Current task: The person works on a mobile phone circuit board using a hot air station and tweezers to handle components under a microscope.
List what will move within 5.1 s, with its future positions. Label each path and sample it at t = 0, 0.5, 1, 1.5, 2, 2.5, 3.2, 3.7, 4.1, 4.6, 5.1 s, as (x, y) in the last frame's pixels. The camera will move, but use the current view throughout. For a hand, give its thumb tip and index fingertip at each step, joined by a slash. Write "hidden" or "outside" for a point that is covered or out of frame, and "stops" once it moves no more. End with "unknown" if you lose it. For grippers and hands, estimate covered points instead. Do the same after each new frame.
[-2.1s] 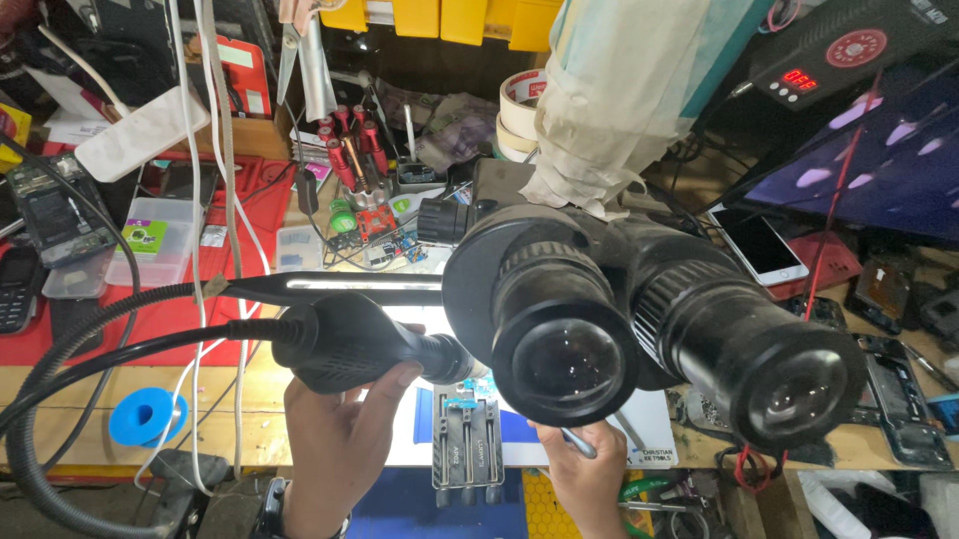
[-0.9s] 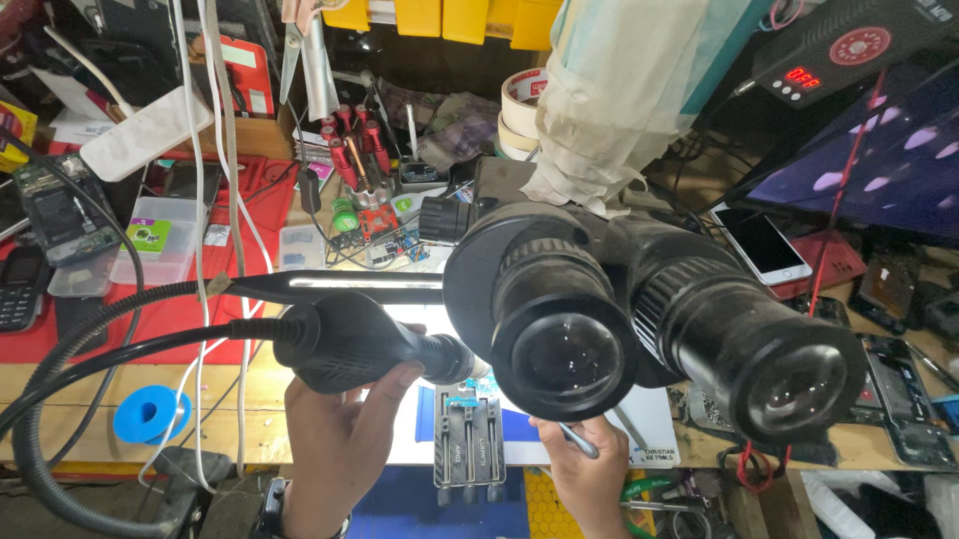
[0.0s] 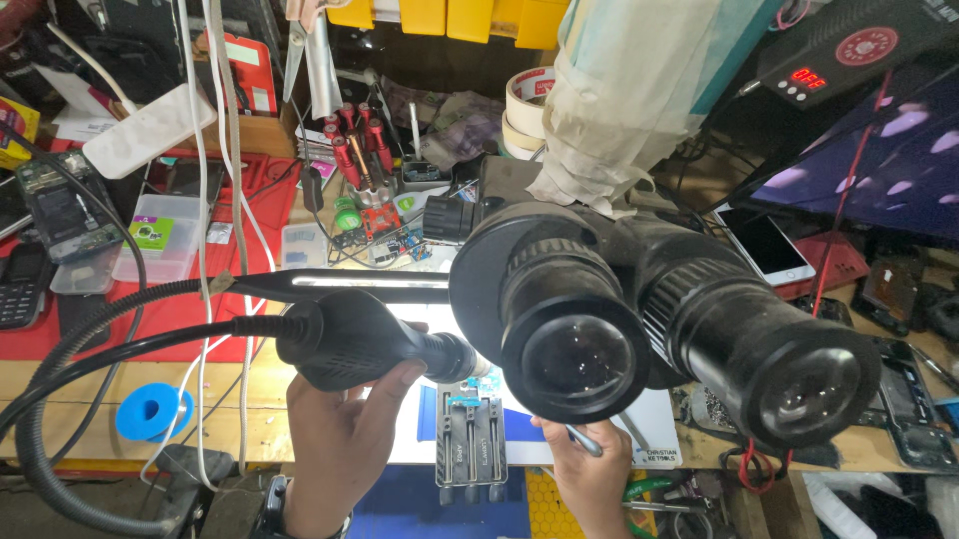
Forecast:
right hand: (543, 419)/(544, 411) (546, 418)/(546, 411) (543, 417)/(544, 405) (544, 420)/(553, 417) (544, 418)/(546, 411) (546, 418)/(545, 413) (543, 425)/(552, 425) stops

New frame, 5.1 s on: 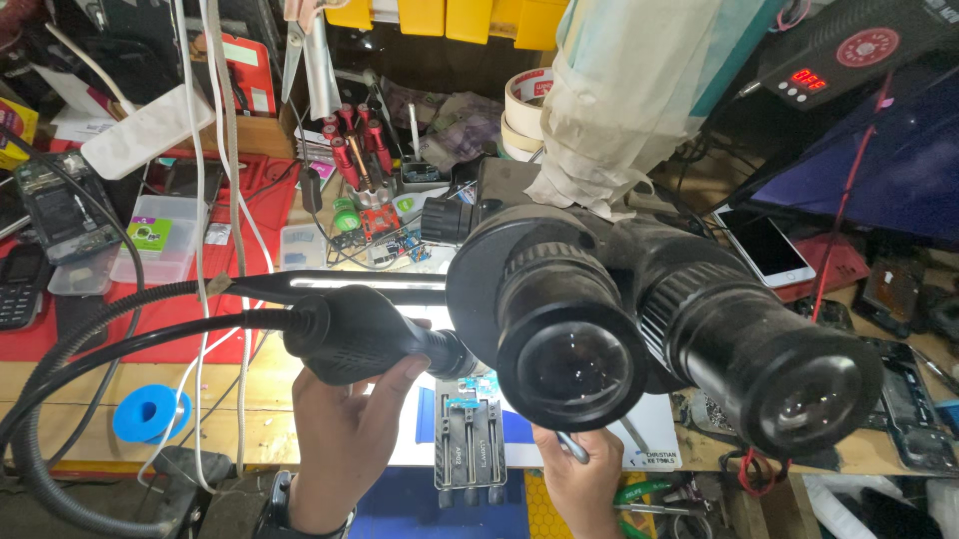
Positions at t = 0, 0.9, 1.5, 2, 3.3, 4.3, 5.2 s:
slim metal tweezers: (568, 442) (567, 440) (567, 439) (570, 436) (570, 436) (556, 421) (555, 421)
right hand: (537, 422)/(545, 425) (534, 419)/(540, 417) (536, 417)/(542, 416) (538, 416)/(541, 417) (541, 420)/(541, 408) stops

